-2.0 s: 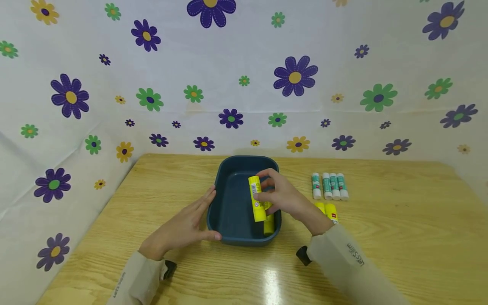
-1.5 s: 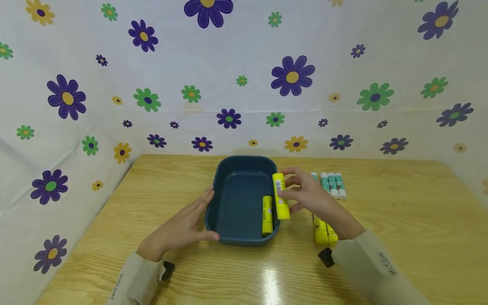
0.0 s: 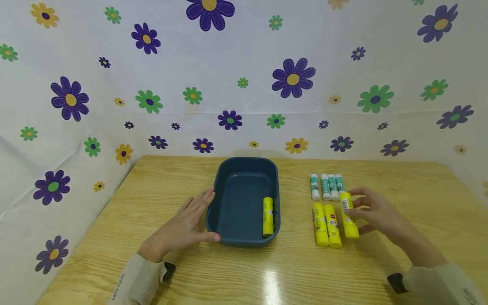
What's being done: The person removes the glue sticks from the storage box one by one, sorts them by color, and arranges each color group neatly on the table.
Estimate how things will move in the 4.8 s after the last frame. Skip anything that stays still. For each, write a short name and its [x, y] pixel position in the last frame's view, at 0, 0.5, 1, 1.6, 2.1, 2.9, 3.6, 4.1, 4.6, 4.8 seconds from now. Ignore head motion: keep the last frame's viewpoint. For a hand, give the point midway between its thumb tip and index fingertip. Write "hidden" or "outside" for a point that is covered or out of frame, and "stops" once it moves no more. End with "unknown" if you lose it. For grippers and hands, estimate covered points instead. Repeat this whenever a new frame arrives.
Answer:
yellow glue stick: [348, 215] [351, 224] [347, 224] [345, 226] [350, 226] [347, 226] [343, 225] [340, 223] stops
right hand: [343, 199] [346, 207] [343, 209] [344, 208] [346, 192] [343, 208] [340, 206] [347, 196] [318, 180] [301, 178]

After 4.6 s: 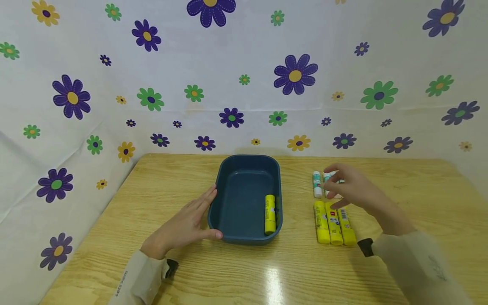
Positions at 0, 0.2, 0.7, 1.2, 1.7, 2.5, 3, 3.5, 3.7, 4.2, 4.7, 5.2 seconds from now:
yellow glue stick: [270, 213] [270, 213] [270, 213] [270, 219] [254, 215] [224, 210] [223, 214] [232, 215] [236, 212] [250, 200] [274, 192] [312, 191]
right hand: [320, 178] [303, 175] [265, 179] [248, 192] [247, 191] [233, 196] [227, 200] [230, 202] [234, 197] [250, 185] [274, 177] [311, 175]

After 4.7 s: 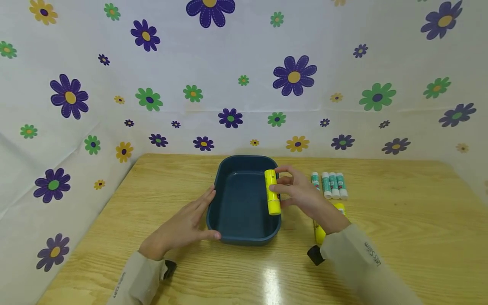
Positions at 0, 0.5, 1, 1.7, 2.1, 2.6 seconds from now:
yellow glue stick: [272, 192] [311, 192] [344, 196] [363, 212] [361, 220] [359, 224]
right hand: [272, 177] [309, 176] [340, 181] [358, 196] [356, 203] [353, 208]

